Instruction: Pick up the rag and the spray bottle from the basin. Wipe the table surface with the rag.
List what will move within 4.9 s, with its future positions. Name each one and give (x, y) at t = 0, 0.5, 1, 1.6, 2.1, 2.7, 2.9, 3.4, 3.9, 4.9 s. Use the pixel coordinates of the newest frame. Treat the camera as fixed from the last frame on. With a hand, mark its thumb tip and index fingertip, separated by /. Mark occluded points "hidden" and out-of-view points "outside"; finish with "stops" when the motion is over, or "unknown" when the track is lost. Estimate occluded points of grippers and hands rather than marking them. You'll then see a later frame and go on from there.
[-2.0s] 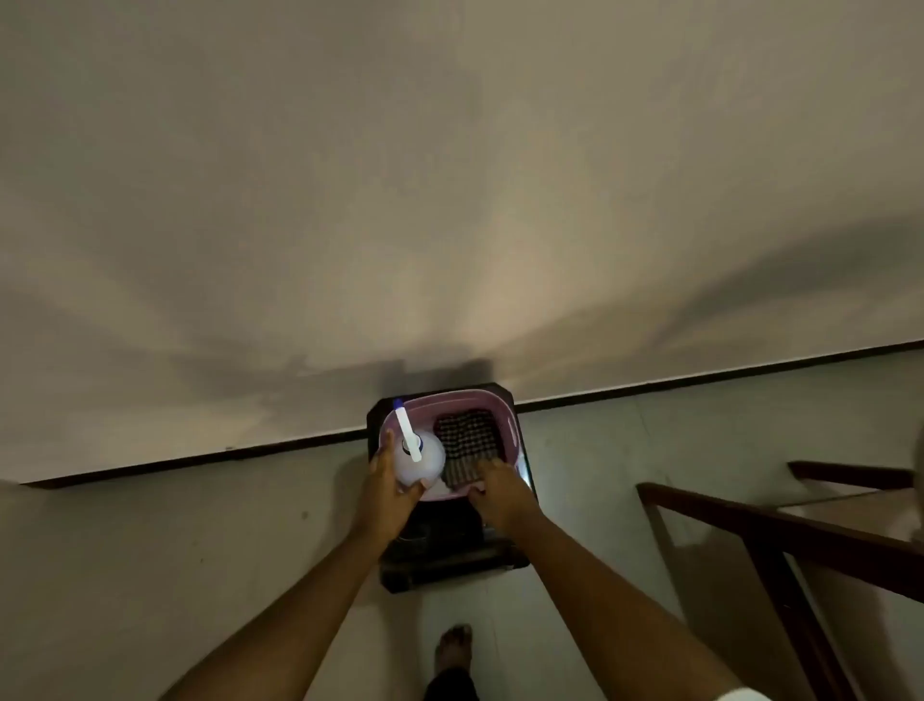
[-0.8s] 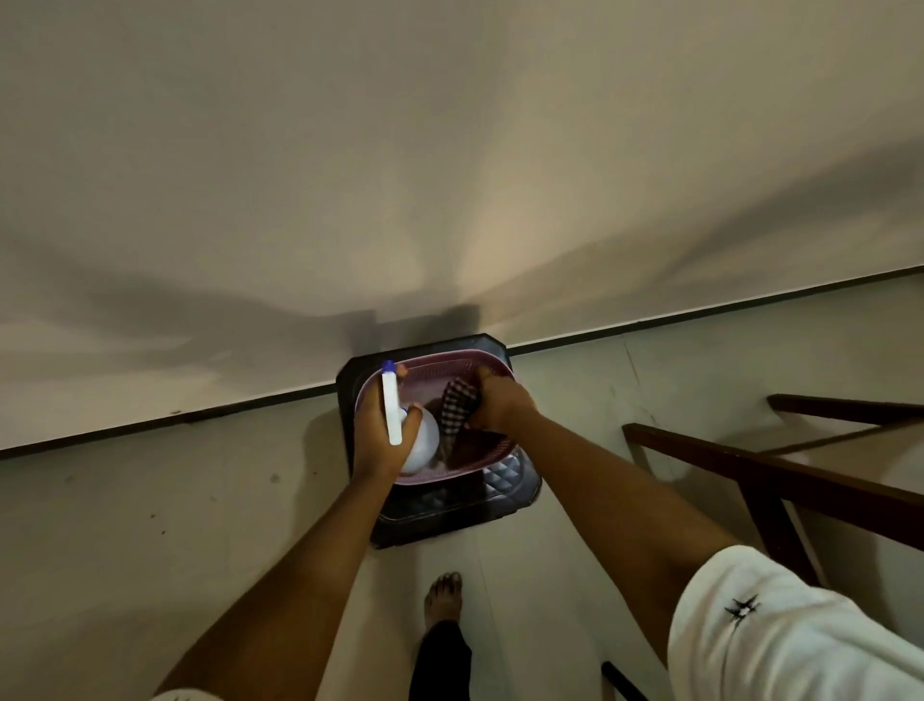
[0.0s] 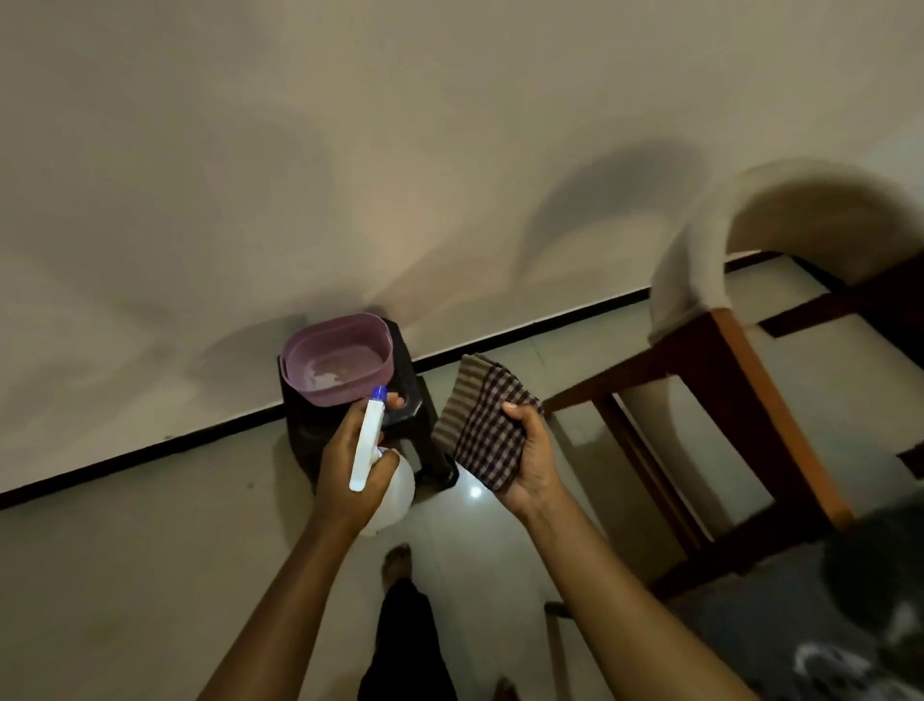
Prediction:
white spray bottle with blue nozzle: (380, 474) outside outside outside outside outside outside outside outside outside
checkered rag: (485, 421) outside outside outside outside outside outside (781, 669) (712, 619) outside
left hand: (394, 451)/(396, 396) outside outside outside outside outside outside outside outside/(669, 650) outside/(704, 664)
right hand: (491, 404)/(474, 401) outside/(731, 684) outside outside outside outside/(775, 656) outside outside/(708, 615) (655, 651)/(654, 570) outside/(777, 640)

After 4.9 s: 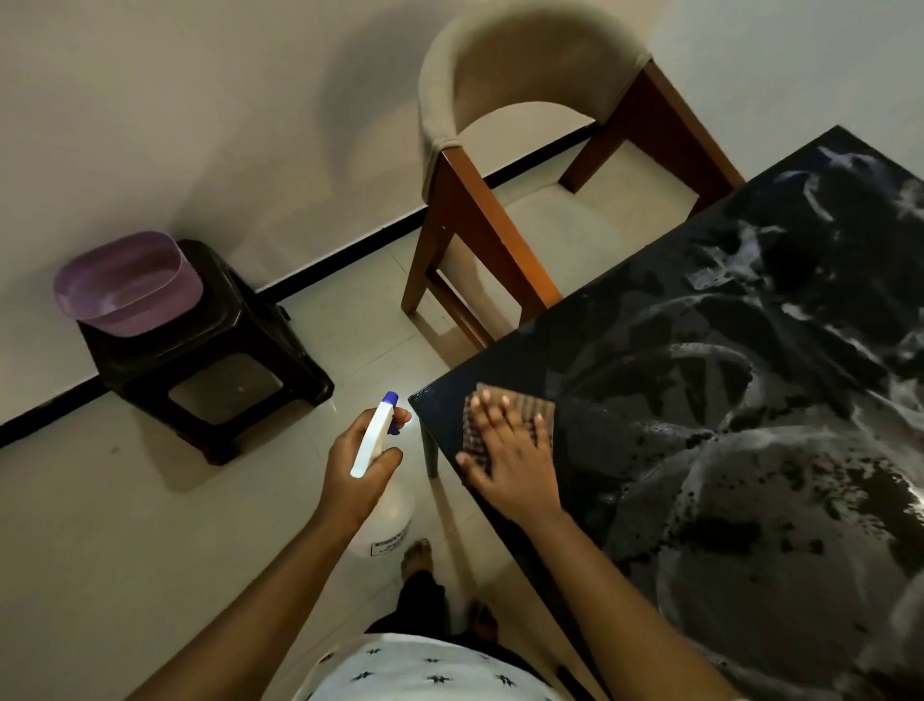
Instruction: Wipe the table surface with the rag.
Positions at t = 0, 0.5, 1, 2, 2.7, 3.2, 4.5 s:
white spray bottle with blue nozzle: (378, 487) (382, 489) (387, 497) (427, 602) (460, 646) (479, 641) (514, 679)
checkered rag: (507, 428) (519, 416) (543, 336) (549, 578) (577, 526) (597, 457) (630, 589)
left hand: (405, 450)/(403, 416) (408, 454)/(397, 418) (420, 464)/(410, 427) (449, 559)/(450, 517) (480, 597)/(488, 556) (504, 601)/(495, 551) (543, 642)/(542, 590)
right hand: (462, 446)/(480, 394) (485, 422)/(502, 381) (504, 339)/(522, 306) (500, 597)/(519, 529) (530, 541)/(551, 477) (556, 453)/(584, 408) (563, 636)/(608, 531)

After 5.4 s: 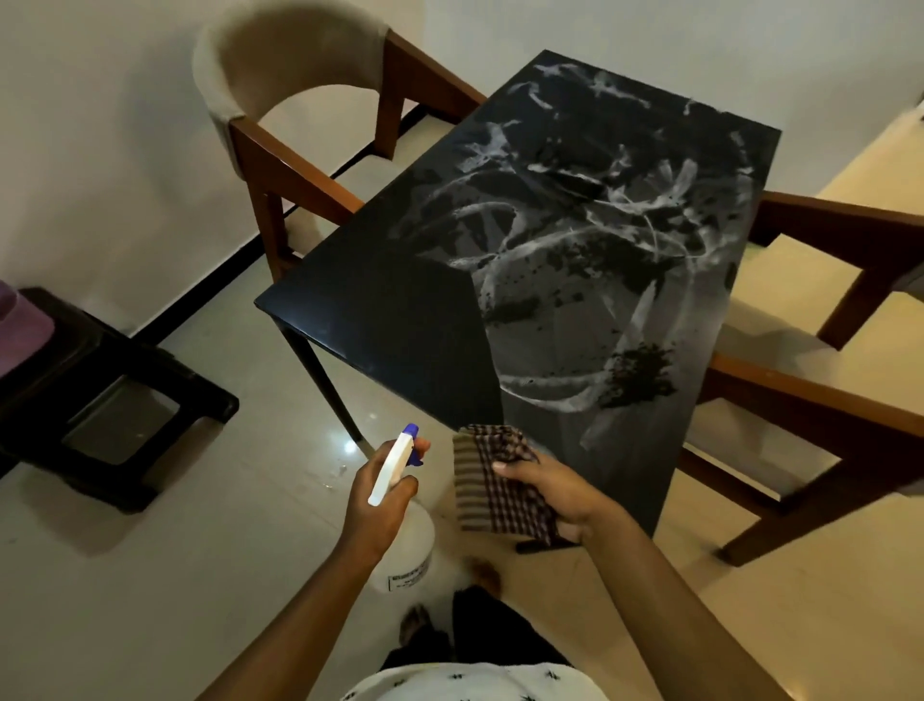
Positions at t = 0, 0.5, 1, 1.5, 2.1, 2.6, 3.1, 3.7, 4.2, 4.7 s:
white spray bottle with blue nozzle: (399, 520) (506, 547) (523, 575) (498, 544) (472, 512) (457, 463) (458, 445) (467, 460) (500, 497) (513, 498)
checkered rag: (501, 483) (685, 383) (702, 371) (556, 461) (557, 464) (515, 355) (500, 317) (568, 441) (597, 436) (597, 381)
left hand: (415, 477)/(412, 443) (539, 495)/(538, 475) (539, 519)/(541, 498) (491, 493)/(472, 467) (464, 467)/(441, 448) (449, 422)/(435, 401) (451, 408)/(433, 382) (462, 423)/(451, 391) (493, 454)/(471, 431) (506, 455)/(482, 429)
right hand: (491, 470)/(478, 452) (697, 365)/(668, 358) (712, 342)/(680, 342) (544, 516)/(519, 453) (556, 509)/(524, 467) (494, 379)/(487, 341) (473, 332)/(478, 298) (545, 475)/(534, 422) (571, 464)/(567, 416) (576, 390)/(574, 353)

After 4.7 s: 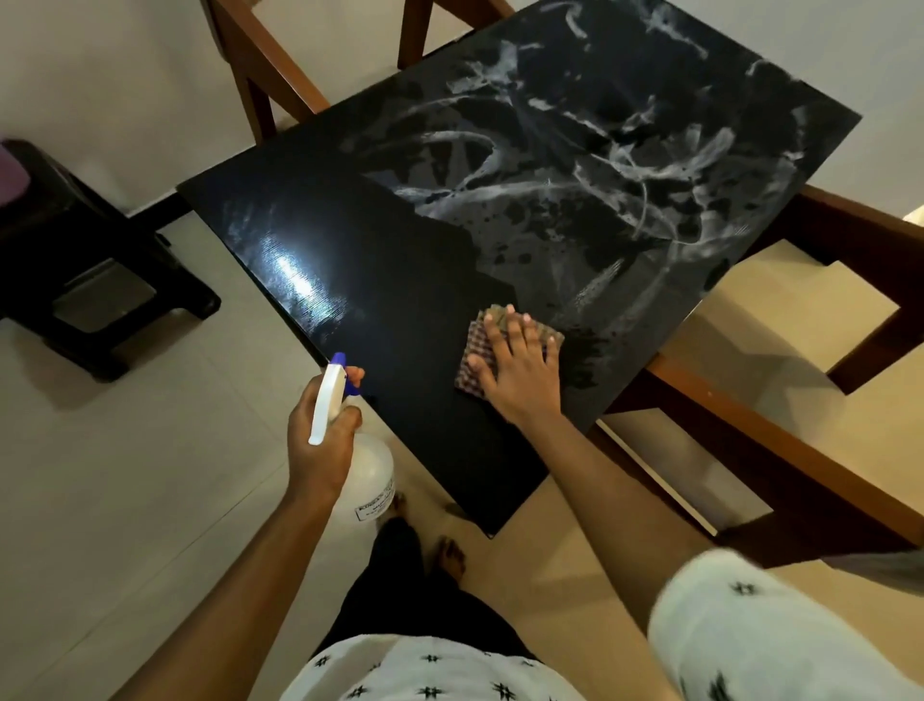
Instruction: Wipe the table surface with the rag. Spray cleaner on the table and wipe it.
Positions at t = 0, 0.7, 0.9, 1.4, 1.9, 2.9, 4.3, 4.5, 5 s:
white spray bottle with blue nozzle: (352, 451) (360, 450) (353, 450) (355, 435) (326, 423) (36, 254) (268, 210) (268, 195) (284, 202)
checkered rag: (507, 354) (512, 380) (519, 353) (571, 385) (501, 440) (247, 207) (497, 159) (493, 137) (467, 116)
left hand: (359, 405)/(343, 371) (364, 402)/(343, 369) (355, 401)/(334, 369) (356, 388)/(338, 354) (325, 377)/(319, 343) (90, 244)/(78, 202) (300, 157)/(312, 158) (293, 150)/(301, 161) (316, 172)/(329, 175)
right hand: (476, 357)/(493, 318) (473, 385)/(497, 340) (483, 366)/(503, 322) (532, 396)/(558, 349) (445, 478)/(475, 416) (199, 223)/(229, 185) (533, 114)/(488, 140) (509, 95)/(490, 126) (478, 63)/(470, 111)

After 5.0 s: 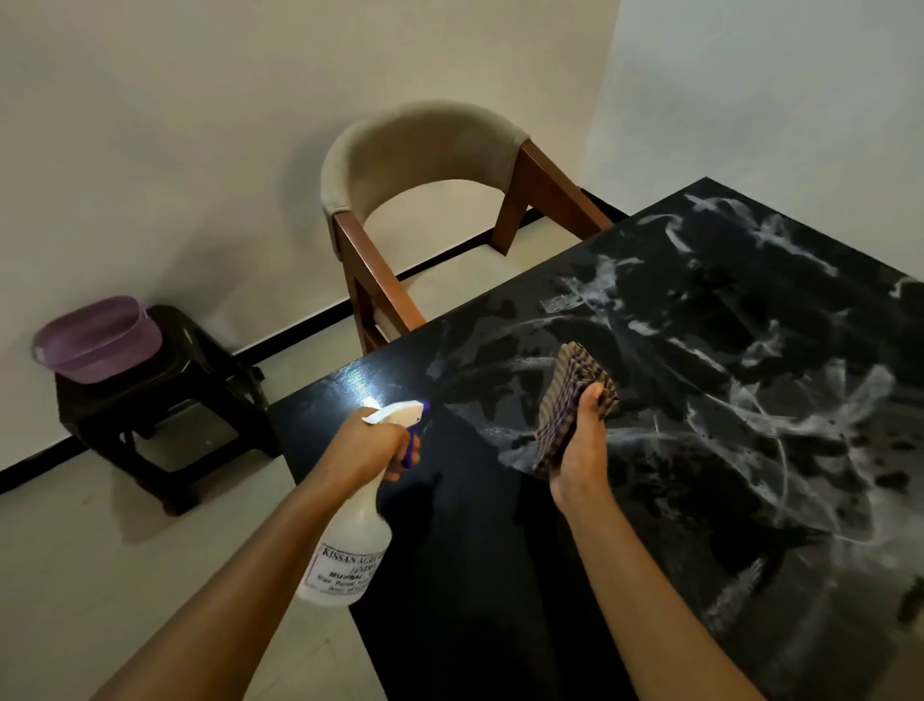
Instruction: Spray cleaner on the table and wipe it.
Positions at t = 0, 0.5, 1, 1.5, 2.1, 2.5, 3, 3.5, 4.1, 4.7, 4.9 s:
white spray bottle with blue nozzle: (357, 513) (374, 493) (357, 452) (361, 415) (352, 418) (352, 418) (352, 418) (358, 416) (375, 401) (383, 397) (382, 396)
checkered rag: (572, 403) (559, 414) (441, 445) (453, 413) (460, 373) (461, 373) (460, 373) (459, 389) (466, 385) (477, 339) (470, 396)
left hand: (398, 453)/(411, 448) (397, 447)/(413, 415) (371, 414)/(355, 377) (389, 381)/(367, 361) (358, 337)/(385, 353) (364, 347)/(379, 363) (327, 350)/(377, 335) (392, 388)/(376, 348) (399, 368)/(372, 338) stops
right hand: (594, 378)/(571, 377) (568, 396)/(548, 386) (403, 483)/(397, 437) (418, 450)/(416, 404) (420, 392)/(429, 356) (421, 393)/(431, 357) (420, 393)/(431, 357) (422, 415)/(428, 374) (429, 414)/(436, 373) (435, 362)/(451, 325) (428, 430)/(437, 384)

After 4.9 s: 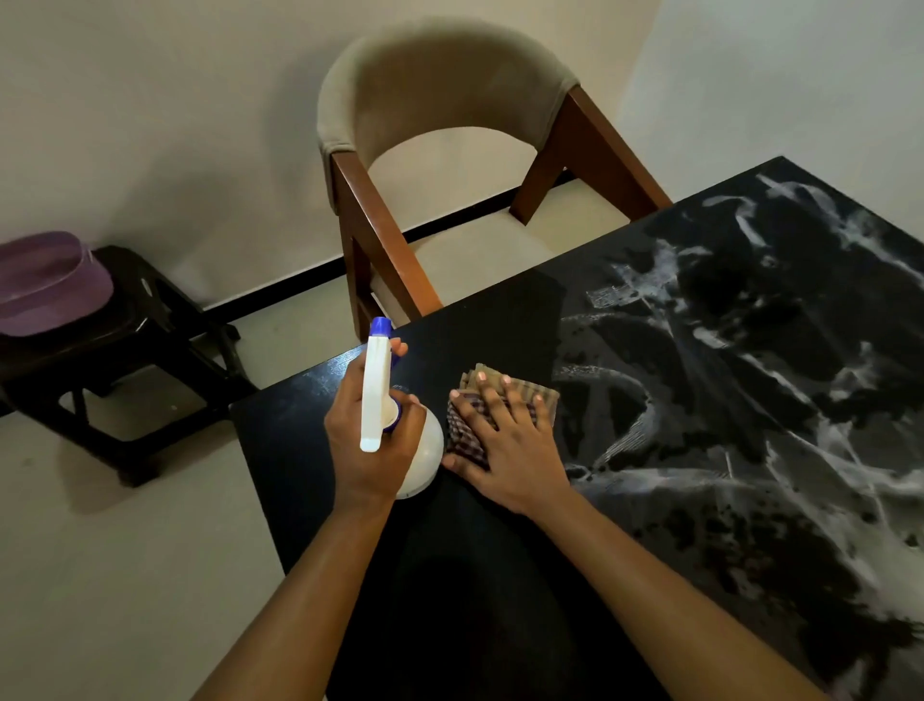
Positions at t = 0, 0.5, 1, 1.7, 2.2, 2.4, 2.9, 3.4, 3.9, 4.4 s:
white spray bottle with blue nozzle: (396, 426) (397, 431) (426, 506) outside outside outside outside (515, 505) (518, 479) (532, 470)
checkered rag: (501, 413) (519, 344) (543, 606) outside (542, 591) (546, 578) (630, 540) (605, 437) (602, 424) (614, 437)
left hand: (419, 390)/(385, 344) (417, 393)/(385, 352) (465, 456)/(464, 397) outside outside outside/(401, 676) (502, 589)/(492, 560) (526, 423)/(528, 397) (517, 415)/(523, 385) (538, 407)/(529, 376)
right hand: (445, 456)/(458, 392) (466, 370)/(485, 322) (519, 606)/(507, 582) outside/(844, 649) (499, 684)/(475, 571) (492, 666)/(477, 556) (574, 587)/(571, 509) (551, 467)/(556, 413) (554, 452)/(556, 398) (564, 465)/(569, 409)

